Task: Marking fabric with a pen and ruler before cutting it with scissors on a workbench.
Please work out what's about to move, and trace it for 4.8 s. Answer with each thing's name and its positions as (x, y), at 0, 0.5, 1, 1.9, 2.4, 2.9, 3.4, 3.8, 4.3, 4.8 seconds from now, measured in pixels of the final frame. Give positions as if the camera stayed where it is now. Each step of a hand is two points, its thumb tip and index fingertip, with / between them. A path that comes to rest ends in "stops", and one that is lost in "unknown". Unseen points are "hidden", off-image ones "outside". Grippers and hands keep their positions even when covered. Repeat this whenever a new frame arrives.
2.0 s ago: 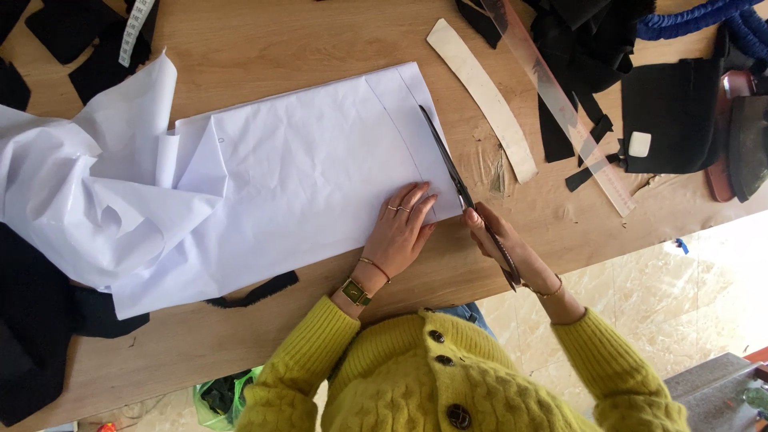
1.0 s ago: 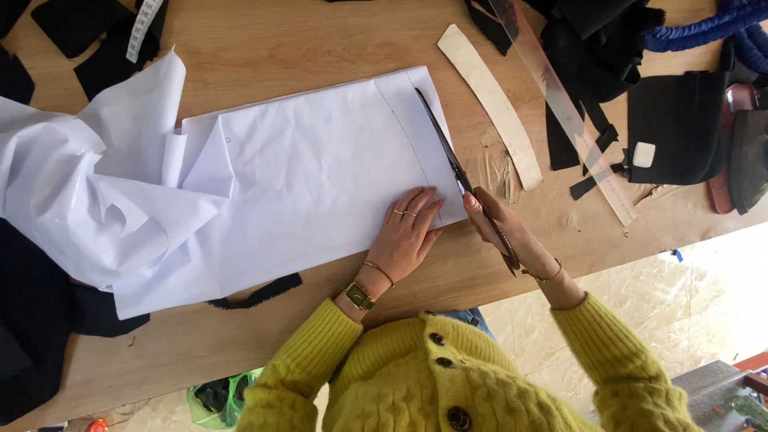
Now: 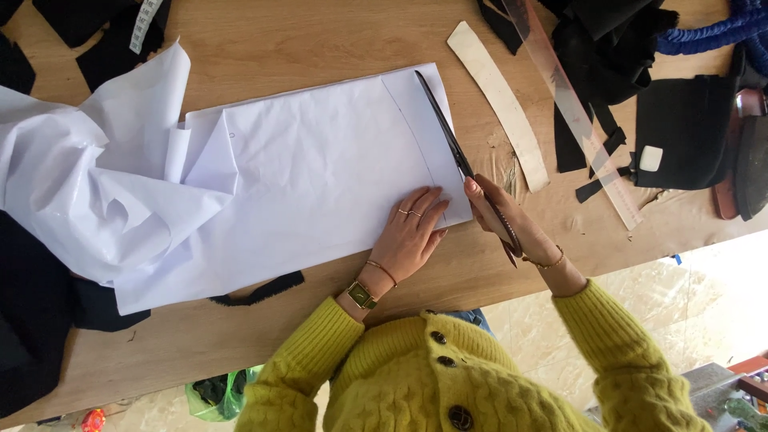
large metal scissors: (467, 172) (466, 168) (466, 163) (512, 322) (479, 309) (468, 293) stops
left hand: (445, 230)/(448, 202) (444, 230)/(446, 202) (444, 231)/(447, 202) (434, 218)/(437, 215) (435, 218)/(436, 207) (438, 221)/(430, 213) (438, 221)/(430, 211) (438, 221)/(430, 211) (439, 221)/(431, 211) (403, 140)/(396, 124)
right hand: (465, 176)/(472, 202) (463, 175)/(470, 200) (462, 167)/(469, 192) (524, 336)/(490, 329) (483, 326)/(459, 313) (464, 303)/(455, 290) (460, 300)/(452, 291) (459, 304)/(450, 301) (463, 299)/(455, 312) (465, 300)/(453, 312)

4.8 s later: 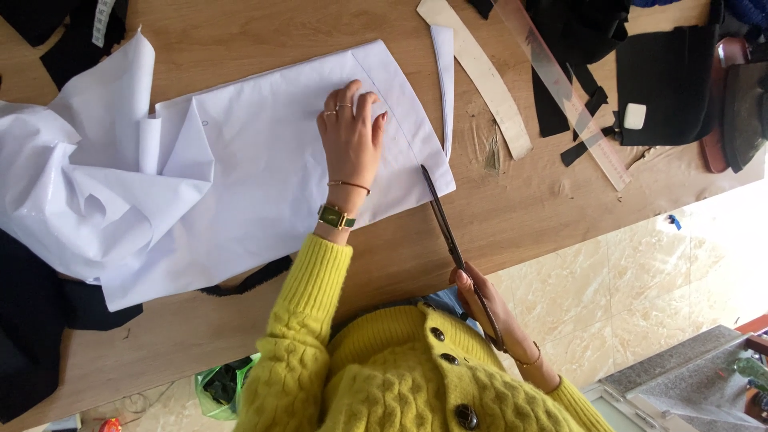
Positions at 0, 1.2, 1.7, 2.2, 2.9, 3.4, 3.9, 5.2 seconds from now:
large metal scissors: (460, 262) (459, 240) (452, 219) (447, 209) (442, 196) (434, 177) (432, 173) (418, 145)
left hand: (382, 117)/(373, 100) (398, 129)/(376, 98) (392, 123)/(376, 99) (376, 115)/(371, 93) (373, 115)/(370, 92) (363, 114)/(365, 91) stops
right hand: (458, 272)/(448, 286) (464, 248)/(451, 257) (460, 229)/(446, 242) (452, 220)/(441, 231) (447, 208)/(439, 225) (439, 188)/(437, 209) (436, 182)/(435, 205) (419, 157)/(428, 182)

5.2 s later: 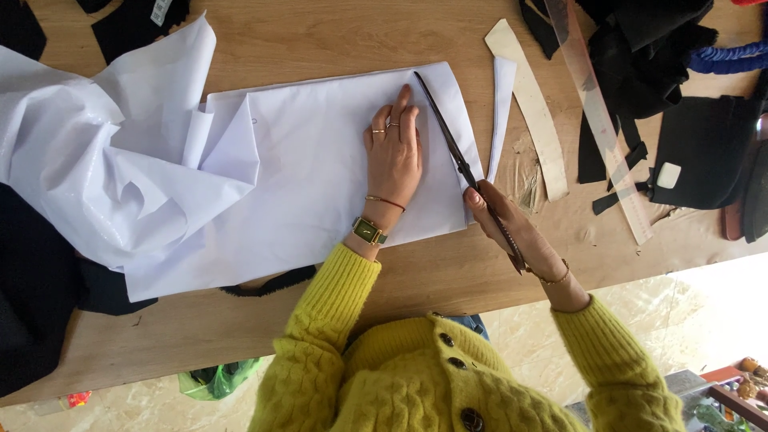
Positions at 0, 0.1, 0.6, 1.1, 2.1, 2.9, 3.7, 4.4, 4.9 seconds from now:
large metal scissors: (468, 175) (467, 174) (465, 173) (460, 167) (552, 273) (610, 290) (589, 268) (568, 253) (593, 218)
curved white fabric strip: (462, 132) (462, 132) (462, 132) (462, 132) (456, 143) (501, 179) (481, 170) (478, 169) (455, 116)
left hand: (408, 131)/(415, 111) (410, 133)/(416, 112) (410, 133)/(416, 111) (412, 132)/(417, 110) (424, 76)/(419, 68) (529, 174)/(530, 146) (505, 157)/(504, 137) (503, 155)/(501, 136) (464, 45)/(456, 18)
right hand: (468, 188)/(470, 213) (469, 188)/(471, 213) (468, 186)/(470, 211) (465, 178)/(465, 204) (546, 280)/(517, 279) (600, 294)/(544, 271) (570, 275)/(536, 248) (549, 254)/(531, 253) (558, 228)/(572, 225)

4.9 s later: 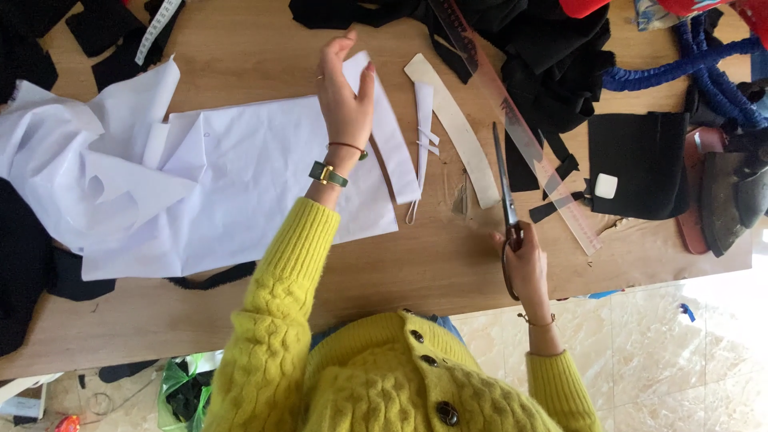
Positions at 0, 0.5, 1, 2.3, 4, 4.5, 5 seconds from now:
large metal scissors: (510, 216) (517, 204) (507, 201) (509, 219) stops
large white fabric sheet: (202, 180) (202, 180) (202, 180) (202, 180) (202, 180) (202, 180) (215, 203)
tapered white fabric scrap: (424, 139) (422, 145) (354, 114) hidden hidden hidden hidden
left hand: (365, 67)/(352, 45) (433, 151)/(433, 148) (334, 130)/(328, 120) (29, 390)/(18, 399) (401, 275)/(393, 244) (400, 263)/(387, 231) (394, 273)/(380, 247)
right hand: (494, 235)/(511, 232) (505, 230)/(529, 210) (495, 233)/(518, 205) (278, 277)/(286, 242) outside unknown

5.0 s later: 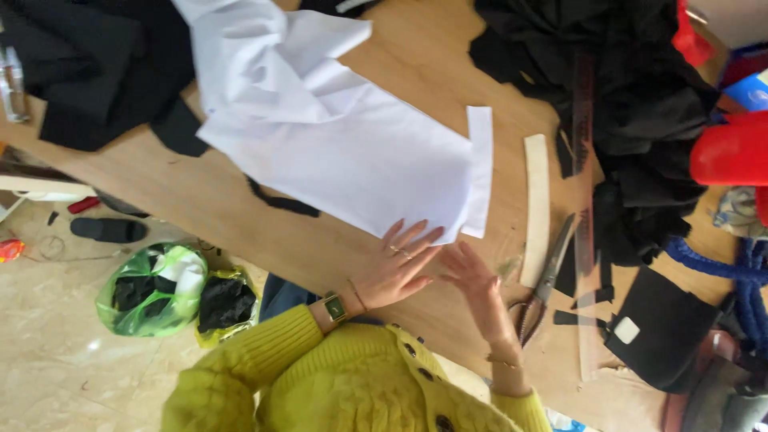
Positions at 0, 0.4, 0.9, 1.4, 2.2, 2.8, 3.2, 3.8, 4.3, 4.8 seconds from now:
large white fabric sheet: (330, 132) (337, 128) (390, 80) (464, 174) (381, 163) (366, 147) (374, 155) (362, 127) (282, 169) (195, 200)
left hand: (436, 274)/(445, 243) (354, 237)/(356, 242) (215, 42)/(260, 49) outside (326, 215)/(356, 163) (282, 107)/(279, 95) (323, 132)/(317, 131) (349, 246)/(347, 231) (201, 351)/(190, 340) (137, 336)/(149, 320)
right hand: (510, 280)/(472, 239) (437, 224)/(437, 214) (571, 139)/(609, 88) unknown

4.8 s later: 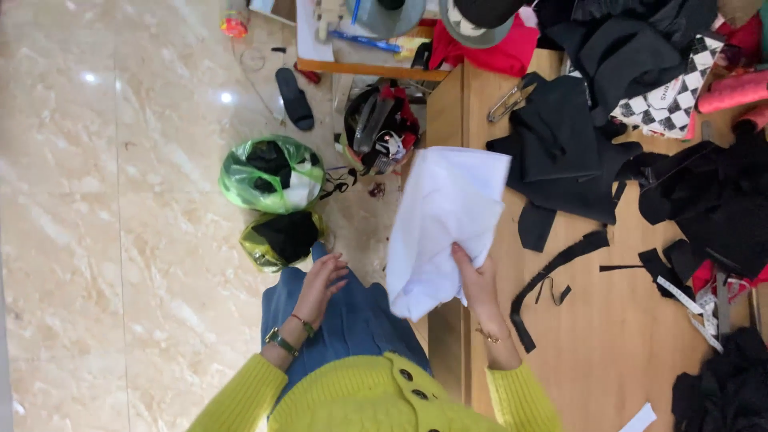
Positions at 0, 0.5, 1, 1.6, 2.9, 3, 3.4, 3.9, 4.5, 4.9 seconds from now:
large white fabric sheet: (444, 226) (325, 207) (263, 167) stops
long black fabric strip: (546, 274) (546, 274) (546, 274) (545, 264) (628, 269) stops
wooden drawer: (446, 228) (446, 228) (446, 228) hidden (430, 238) (425, 236) (416, 228) (382, 235) (415, 263) (443, 264)
left hand: (336, 262)/(342, 255) (321, 209)/(310, 204) (374, 198)/(367, 183) (523, 347)/(559, 333) (446, 334)/(460, 335) (437, 296)/(457, 293) (417, 280)/(438, 262) (345, 275)/(363, 264) (397, 282)/(430, 260) (448, 278)/(487, 269)
right hand: (449, 247)/(454, 235) (392, 246)/(407, 223) (452, 297)/(462, 278) outside (441, 373)/(453, 371) (431, 361)/(445, 356) (424, 359)/(442, 361) (356, 371)/(380, 370) (403, 369)/(418, 381) (424, 377)/(443, 385)

